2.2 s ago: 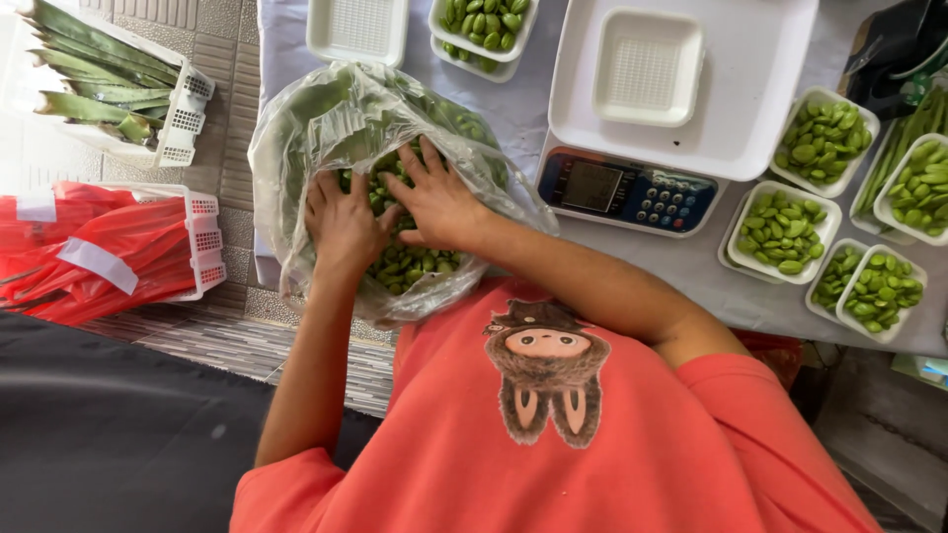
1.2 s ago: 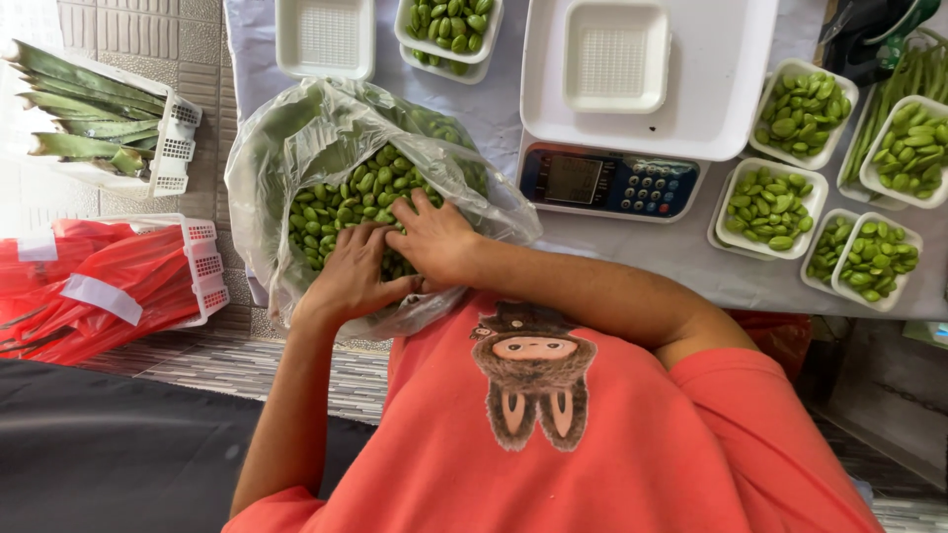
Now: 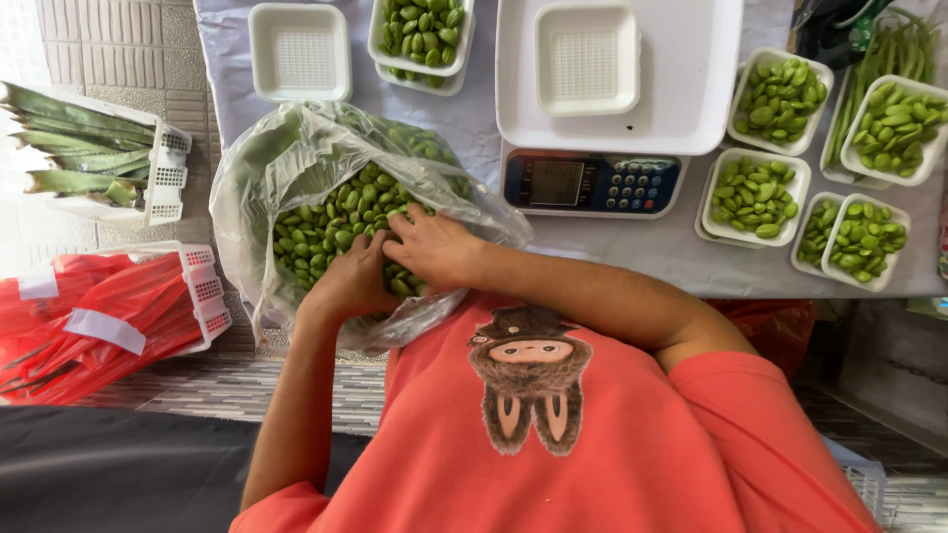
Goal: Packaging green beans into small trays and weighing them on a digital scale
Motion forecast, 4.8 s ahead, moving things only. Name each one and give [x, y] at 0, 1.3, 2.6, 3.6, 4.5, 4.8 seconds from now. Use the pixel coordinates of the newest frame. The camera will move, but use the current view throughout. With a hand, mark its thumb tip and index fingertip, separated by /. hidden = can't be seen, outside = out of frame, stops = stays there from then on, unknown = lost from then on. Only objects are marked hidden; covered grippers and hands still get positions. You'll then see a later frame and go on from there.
large handful of green beans: [396, 272] [387, 255] [346, 221] [581, 27] [586, 64] [590, 63]
left hand: [398, 308]/[391, 241] [412, 279]/[394, 233] [368, 246]/[354, 207] [580, 61]/[594, 34] [581, 29]/[586, 3] [567, 35]/[582, 43]
right hand: [429, 293]/[394, 243] [414, 280]/[381, 238] [331, 230]/[329, 198] [567, 10]/[570, 11] [608, 32]/[599, 34] [622, 26]/[617, 35]

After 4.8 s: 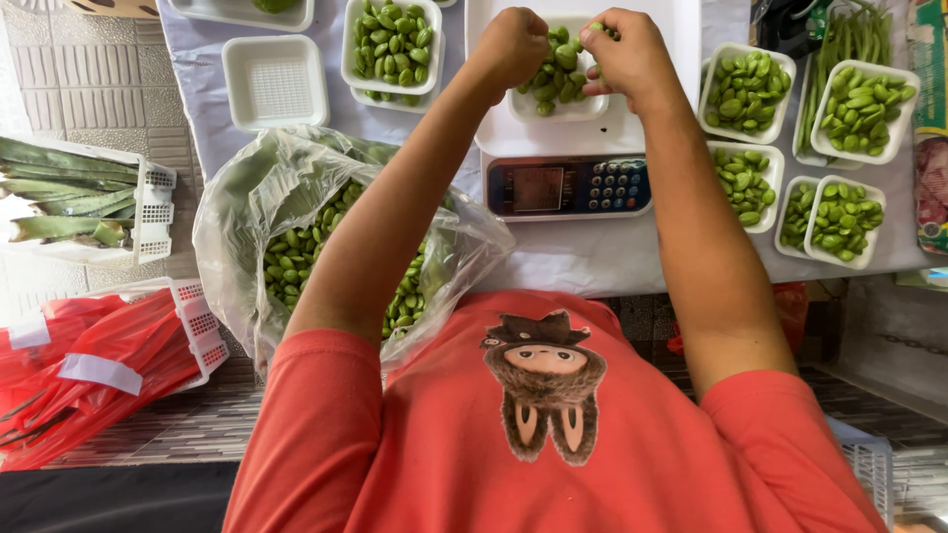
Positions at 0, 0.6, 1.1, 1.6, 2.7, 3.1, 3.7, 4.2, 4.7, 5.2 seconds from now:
left hand: [531, 43]/[547, 49] [528, 42]/[552, 33] [522, 39]/[541, 32] [506, 46]/[529, 39] [507, 52]/[530, 46] [508, 52]/[529, 47] [502, 53]/[526, 44] [493, 38]/[476, 38] [483, 45]/[506, 34] [473, 53]/[470, 53]
right hand: [583, 31]/[580, 39] [594, 50]/[588, 24] [584, 69]/[571, 50] [566, 53]/[558, 42] [565, 40]/[553, 21] [594, 38]/[574, 26] [607, 58]/[601, 53] [613, 32]/[622, 28] [605, 33]/[582, 30] unknown

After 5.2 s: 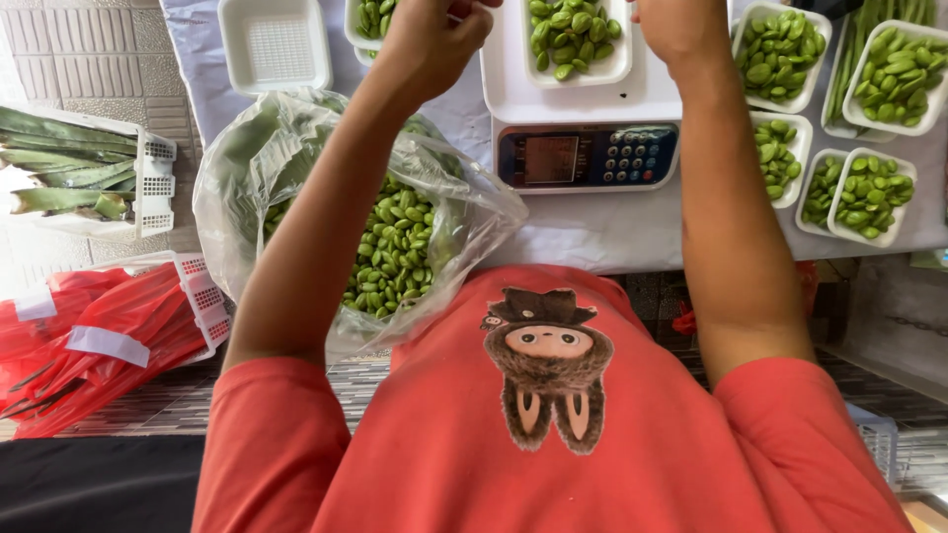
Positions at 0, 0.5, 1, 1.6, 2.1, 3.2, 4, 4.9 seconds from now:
left hand: [478, 19]/[476, 18] [412, 238]/[398, 241] [392, 289]/[347, 213] [399, 293]/[364, 220] [395, 310]/[377, 247] [397, 295]/[381, 241] [385, 257]/[371, 224] [342, 226]/[356, 217]

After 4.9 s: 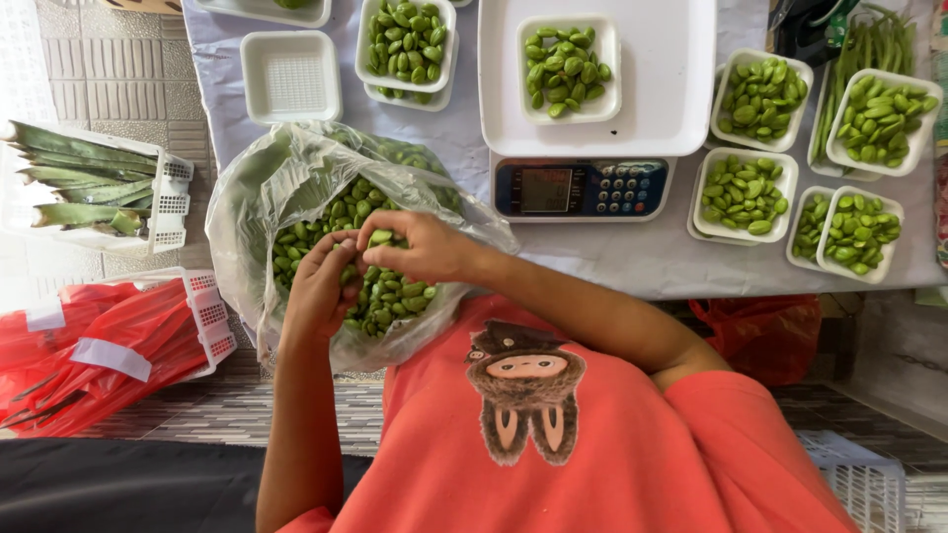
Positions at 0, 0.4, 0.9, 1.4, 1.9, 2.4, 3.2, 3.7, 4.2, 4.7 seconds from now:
small handful of green beans: [384, 240] [570, 20] [608, 34] [616, 39] [627, 46] [644, 46] [726, 58] [643, 69] [619, 84] [634, 72]
small handful of green beans: [348, 275] [362, 249] [455, 189] [464, 135] [464, 130] [459, 128] [454, 125] [402, 209] [356, 255] hidden
left hand: [345, 242]/[359, 234] [358, 219]/[380, 221] [473, 174]/[484, 172] [488, 116]/[497, 116] [485, 107]/[498, 109] [482, 109]/[491, 111] [451, 75]/[488, 100] [430, 204]/[437, 212] [386, 260]/[371, 255] [382, 256]/[367, 237]
right hand: [367, 247]/[360, 245] [549, 36]/[550, 13] [603, 54]/[584, 27] [602, 58]/[586, 31] [607, 46]/[592, 28] [624, 43]/[609, 29] [745, 20]/[715, 24] [609, 73]/[619, 64] [586, 88]/[596, 66] [626, 48]/[629, 47]

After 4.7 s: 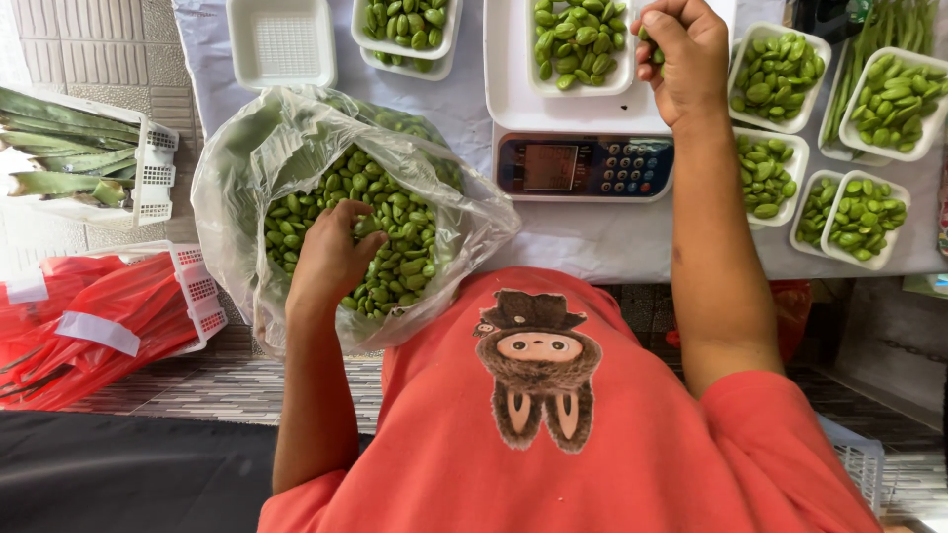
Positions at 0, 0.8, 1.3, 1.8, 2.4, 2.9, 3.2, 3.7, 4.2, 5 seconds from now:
small handful of green beans: [652, 44] hidden hidden hidden [614, 23] [583, 59] [624, 39] [635, 49] [641, 51] [650, 53]

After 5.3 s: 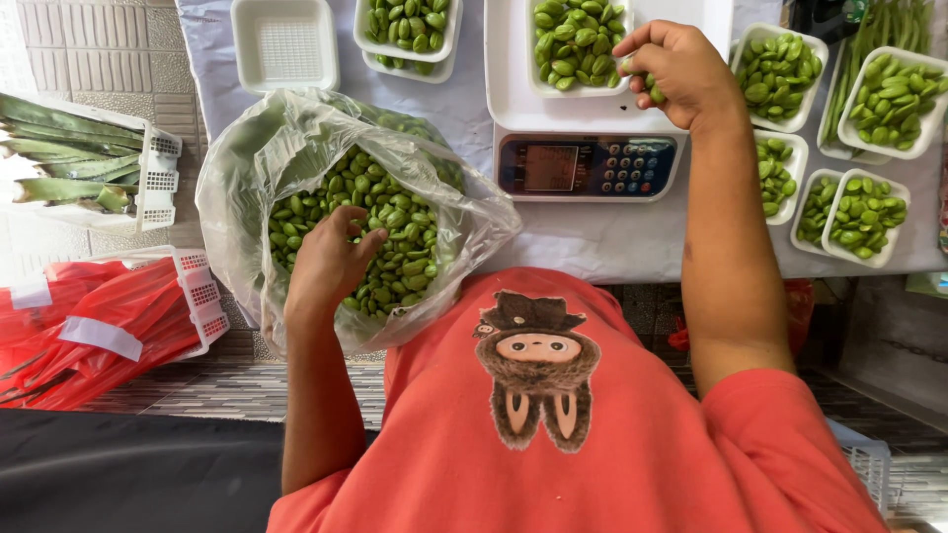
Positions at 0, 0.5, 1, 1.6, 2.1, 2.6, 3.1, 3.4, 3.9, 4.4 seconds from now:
small handful of green beans: [652, 86] [624, 68] hidden hidden hidden hidden hidden hidden hidden hidden
right hand: [631, 68]/[619, 54] [620, 43]/[619, 62] [598, 48]/[613, 58] [580, 39]/[595, 49] [618, 36]/[617, 45] [638, 39]/[646, 31] [417, 198]/[422, 189] [382, 237]/[381, 222] [395, 229]/[379, 219] [646, 69]/[640, 59]

